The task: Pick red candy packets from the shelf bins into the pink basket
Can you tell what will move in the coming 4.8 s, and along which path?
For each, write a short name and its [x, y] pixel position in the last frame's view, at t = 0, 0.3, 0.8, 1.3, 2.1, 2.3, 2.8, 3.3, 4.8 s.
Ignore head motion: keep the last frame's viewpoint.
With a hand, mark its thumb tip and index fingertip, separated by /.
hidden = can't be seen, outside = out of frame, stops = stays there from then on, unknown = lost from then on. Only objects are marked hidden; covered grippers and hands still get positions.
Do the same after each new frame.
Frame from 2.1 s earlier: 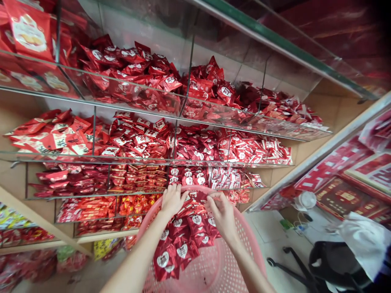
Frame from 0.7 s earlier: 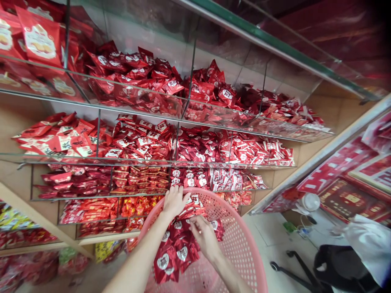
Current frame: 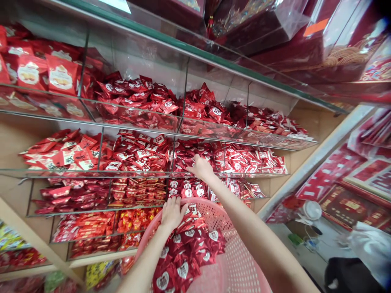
pink plastic basket: [202, 256] [202, 256] [203, 265] [204, 266] [203, 268] stops
red candy packet: hidden hidden [195, 164] [199, 198] [176, 255] [176, 253] [172, 249] [173, 244] hidden
right hand: [189, 168]/[194, 159] [187, 174]/[193, 160] [195, 164]/[197, 160] [199, 196]/[199, 197] [176, 255]/[181, 255] [176, 254]/[183, 255] [178, 250]/[181, 253] [181, 247]/[181, 252] [174, 265]/[166, 257]

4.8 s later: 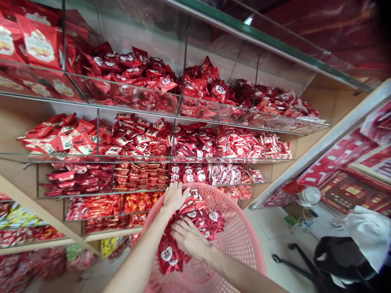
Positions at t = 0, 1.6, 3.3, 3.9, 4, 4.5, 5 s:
pink plastic basket: [204, 245] [201, 229] [204, 241] [204, 242] [204, 242] [204, 242] [204, 239]
red candy packet: hidden [210, 147] [214, 215] stops
right hand: [176, 241]/[169, 234] [211, 141]/[213, 146] [224, 210]/[220, 212] [220, 220]/[211, 219] [218, 222]/[210, 220] [217, 214]/[213, 216] [218, 171]/[215, 170]

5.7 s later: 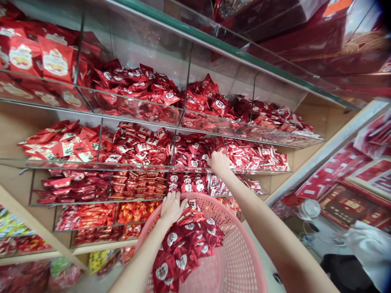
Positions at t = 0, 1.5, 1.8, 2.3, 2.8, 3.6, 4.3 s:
red candy packet: [210, 161] [211, 223] [215, 224] [208, 223] stops
right hand: [211, 159]/[213, 158] [210, 224]/[207, 213] [215, 225]/[211, 222] [209, 227]/[205, 225] unknown

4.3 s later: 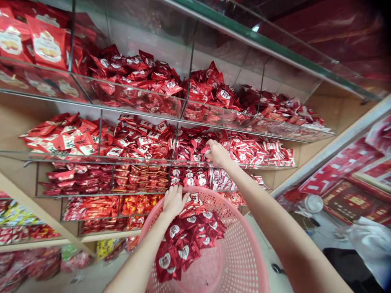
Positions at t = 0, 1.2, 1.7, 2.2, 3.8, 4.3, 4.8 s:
red candy packet: [206, 151] [190, 216] stops
red candy packet: hidden hidden hidden hidden [213, 217] [207, 214] [205, 214]
right hand: [207, 153]/[207, 144] [190, 213]/[195, 213] [198, 210]/[199, 213] [208, 164]/[205, 162] [214, 221]/[210, 212] [208, 215]/[208, 213] unknown

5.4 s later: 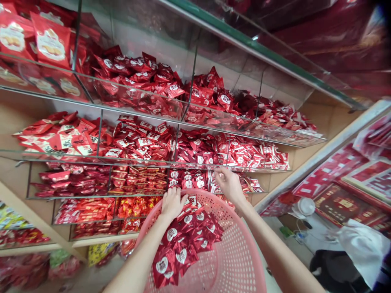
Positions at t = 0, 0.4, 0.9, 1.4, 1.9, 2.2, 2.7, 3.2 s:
red candy packet: hidden [199, 152] [202, 155] [217, 154] [179, 229] [176, 226] stops
right hand: [216, 173]/[212, 173] [197, 156]/[196, 152] [202, 157]/[200, 153] [220, 153]/[216, 152] [188, 222]/[189, 227] [184, 221]/[184, 227] [179, 232]/[181, 236] [181, 234]/[175, 228]

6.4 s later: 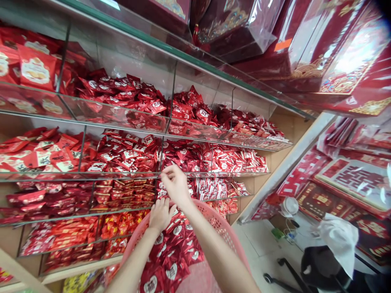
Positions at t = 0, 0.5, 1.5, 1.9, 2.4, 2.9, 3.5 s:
pink plastic basket: [186, 256] [184, 254] [189, 266] [188, 265] [187, 266] [187, 265] [188, 260]
red candy packet: hidden [166, 165] [190, 209] [198, 224] [193, 224] stops
right hand: [159, 176]/[154, 175] [167, 163]/[167, 168] unknown

